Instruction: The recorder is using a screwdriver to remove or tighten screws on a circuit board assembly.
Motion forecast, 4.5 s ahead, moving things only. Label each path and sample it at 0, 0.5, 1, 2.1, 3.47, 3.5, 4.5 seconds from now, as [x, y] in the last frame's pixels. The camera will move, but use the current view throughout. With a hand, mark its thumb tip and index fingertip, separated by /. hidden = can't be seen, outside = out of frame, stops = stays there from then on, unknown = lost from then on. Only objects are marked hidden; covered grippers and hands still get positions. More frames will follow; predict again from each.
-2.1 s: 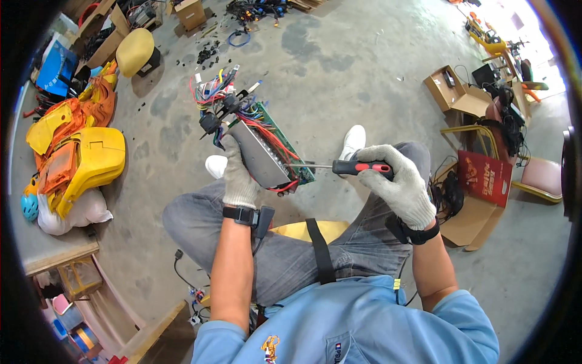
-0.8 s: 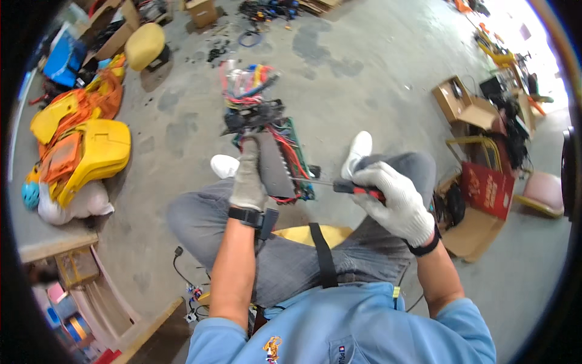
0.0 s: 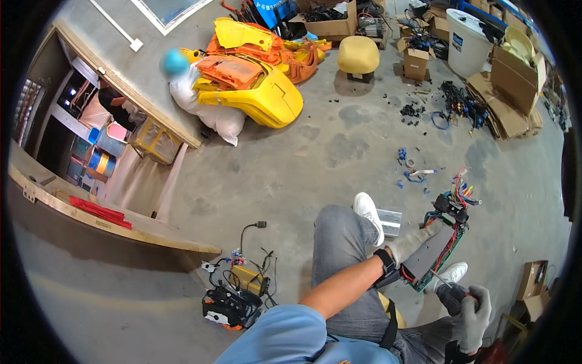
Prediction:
circuit board assembly with heatsink and wires: [438, 243] [436, 242] [421, 236] stops
black and red screwdriver: [449, 288] [446, 289] [437, 299] [449, 294] stops
left hand: [440, 223]/[435, 234] [437, 219]/[432, 233] [416, 226]/[425, 234] [422, 215]/[428, 229] [423, 213]/[428, 224] stops
right hand: [467, 297]/[471, 291] [470, 295]/[463, 300] [436, 316]/[443, 295] [458, 298]/[461, 290] [461, 299]/[466, 291] [460, 300]/[462, 293] [463, 300]/[470, 288]

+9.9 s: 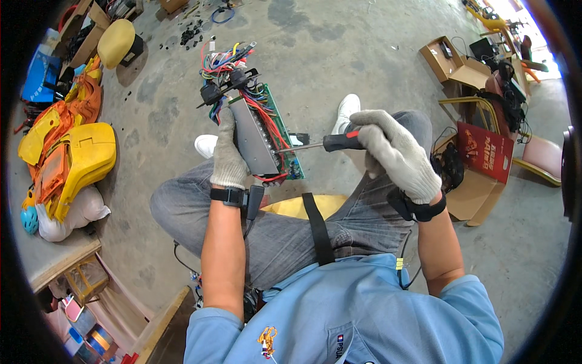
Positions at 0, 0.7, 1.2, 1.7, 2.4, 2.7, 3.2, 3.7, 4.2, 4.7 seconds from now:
left hand: [225, 106]/[249, 111] [227, 106]/[249, 111] [228, 105]/[251, 109] [226, 106]/[247, 109] [218, 108]/[241, 106] [217, 109]/[239, 105] [218, 106]/[241, 105] stops
right hand: [362, 141]/[357, 128] [364, 137]/[358, 116] [363, 132]/[358, 114] [365, 138]/[360, 124] [363, 137]/[357, 128] [359, 141]/[351, 127] [365, 141]/[359, 125] [364, 142]/[361, 125] [364, 142]/[360, 125] [362, 133]/[356, 117]

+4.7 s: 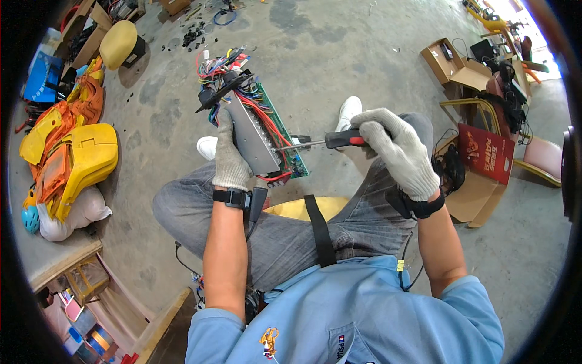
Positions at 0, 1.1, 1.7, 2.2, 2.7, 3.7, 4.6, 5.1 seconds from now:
right hand: [363, 136]/[357, 120] [360, 124]/[354, 108] [362, 129]/[358, 115] [362, 130]/[355, 116] [364, 132]/[355, 117] [357, 120]/[349, 109] [362, 120]/[354, 111] [364, 125]/[358, 116]

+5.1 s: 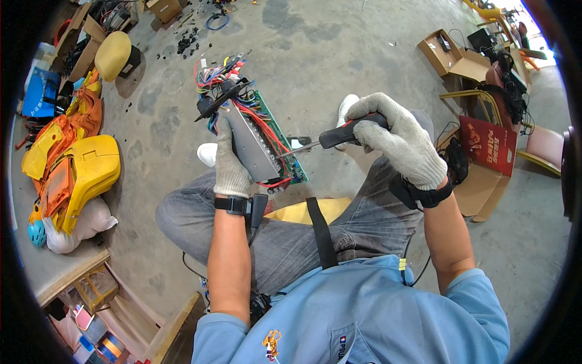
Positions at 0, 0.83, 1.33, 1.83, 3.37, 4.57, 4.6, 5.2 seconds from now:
circuit board assembly with heatsink and wires: [253, 133] [251, 141] [252, 149] [249, 142] [274, 143] [258, 134] stops
black and red screwdriver: [331, 137] [352, 113] [359, 127] [331, 84] [306, 137] [322, 164] stops
left hand: [223, 118]/[243, 114] [219, 130]/[240, 125] [212, 135]/[241, 131] [216, 131]/[239, 125] [276, 138]/[273, 125] [269, 130]/[238, 117] [268, 130]/[238, 116] [269, 132]/[242, 121]
right hand: [360, 127]/[353, 118] [356, 105]/[359, 105] [361, 119]/[364, 119] [336, 95]/[329, 93] [289, 153]/[290, 149] [341, 173]/[331, 152] [340, 173]/[331, 155] [334, 172]/[328, 160]

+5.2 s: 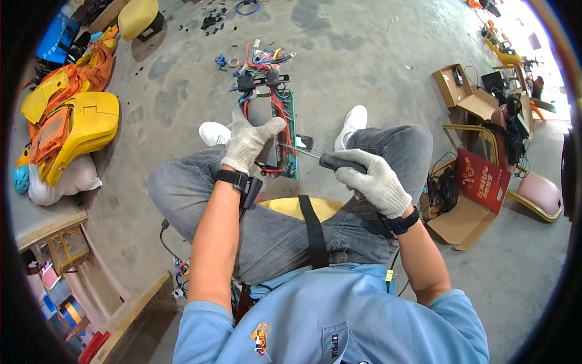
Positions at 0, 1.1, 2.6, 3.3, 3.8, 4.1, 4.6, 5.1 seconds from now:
circuit board assembly with heatsink and wires: [268, 121] [269, 123] [274, 131] stops
black and red screwdriver: [327, 161] [323, 162] [328, 150] stops
left hand: [281, 122]/[254, 106] [281, 120]/[261, 104] [288, 127]/[259, 112] stops
right hand: [340, 172]/[334, 160] [335, 178]/[333, 161] [350, 151]/[350, 134] [354, 151]/[354, 130] [347, 151]/[351, 131] [351, 147]/[353, 127] [353, 147]/[353, 129] [351, 152]/[352, 134]

